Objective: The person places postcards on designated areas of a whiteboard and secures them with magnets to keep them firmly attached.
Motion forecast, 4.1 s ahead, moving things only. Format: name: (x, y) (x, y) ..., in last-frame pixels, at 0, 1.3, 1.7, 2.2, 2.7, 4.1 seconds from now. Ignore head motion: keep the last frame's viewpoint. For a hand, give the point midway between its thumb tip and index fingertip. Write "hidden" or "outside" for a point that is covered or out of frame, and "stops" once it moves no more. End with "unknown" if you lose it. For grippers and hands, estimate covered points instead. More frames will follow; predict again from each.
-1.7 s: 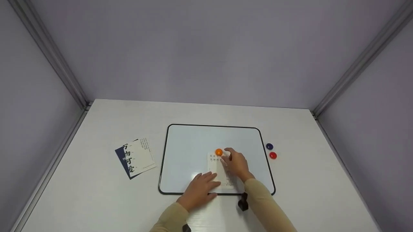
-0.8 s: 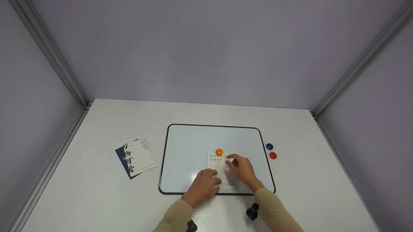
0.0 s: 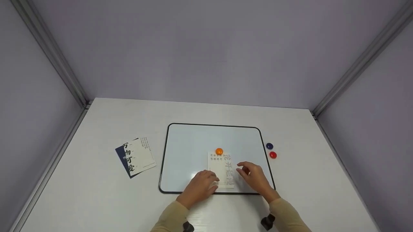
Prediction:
left hand: (218, 181) (200, 176) (193, 173) (185, 167) (174, 162) (148, 159)
right hand: (237, 167) (255, 187) (253, 190) stops

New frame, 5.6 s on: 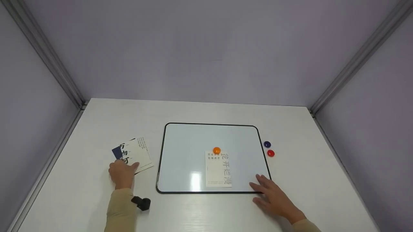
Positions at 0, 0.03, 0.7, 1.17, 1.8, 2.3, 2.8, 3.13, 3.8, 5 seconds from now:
white postcard with bold black calligraphy: (136, 155) (136, 156) (136, 155) (136, 155) (135, 153) (137, 152) (138, 150) (140, 149) (147, 151) (160, 152)
left hand: (132, 163) (132, 163) (132, 164) (132, 162) (131, 160) (131, 159) (133, 157) (135, 157) (142, 158) (155, 159)

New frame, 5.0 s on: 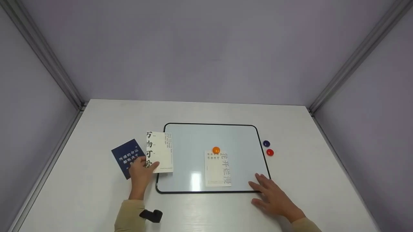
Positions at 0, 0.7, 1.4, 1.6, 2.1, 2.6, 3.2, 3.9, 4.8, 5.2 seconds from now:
white postcard with bold black calligraphy: (159, 152) (166, 154) (171, 156) (172, 156) (177, 159) (180, 162) (183, 164) (188, 165) (191, 166) (192, 167)
left hand: (154, 159) (162, 161) (167, 162) (168, 163) (172, 165) (176, 168) (178, 169) (184, 170) (187, 173) (187, 173)

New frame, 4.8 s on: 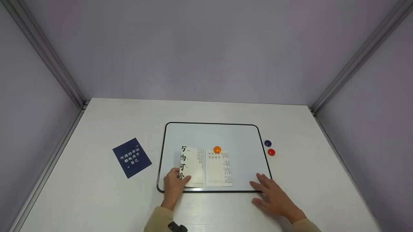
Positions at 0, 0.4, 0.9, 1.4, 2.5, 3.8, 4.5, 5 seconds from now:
left hand: (188, 172) (188, 173) (188, 175) (186, 174) (193, 177) (195, 183) unknown
right hand: (251, 188) (251, 189) (251, 189) (251, 189) (258, 182) (266, 166) (271, 158) (272, 154)

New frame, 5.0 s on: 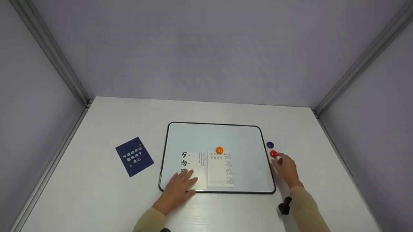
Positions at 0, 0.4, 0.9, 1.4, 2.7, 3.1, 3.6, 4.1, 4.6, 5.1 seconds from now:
red round magnet: (274, 153) (274, 153) (274, 153) (273, 153) (272, 153) (269, 153) (266, 152) (260, 152) (252, 151) (246, 151)
right hand: (274, 156) (275, 155) (275, 154) (274, 153) (271, 152) (268, 152) (266, 152) (260, 152) (253, 151) (246, 151)

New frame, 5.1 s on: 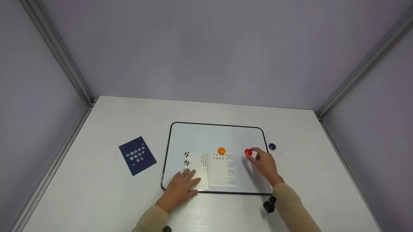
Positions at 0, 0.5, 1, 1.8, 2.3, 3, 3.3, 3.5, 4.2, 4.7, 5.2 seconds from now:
red round magnet: (248, 152) (242, 151) (238, 150) (224, 152) (219, 153) (213, 153) (209, 154) (207, 154) (203, 154) (201, 152) (200, 152)
right hand: (248, 152) (242, 151) (237, 150) (225, 153) (219, 153) (214, 153) (210, 154) (209, 154) (204, 153) (202, 150) (200, 150)

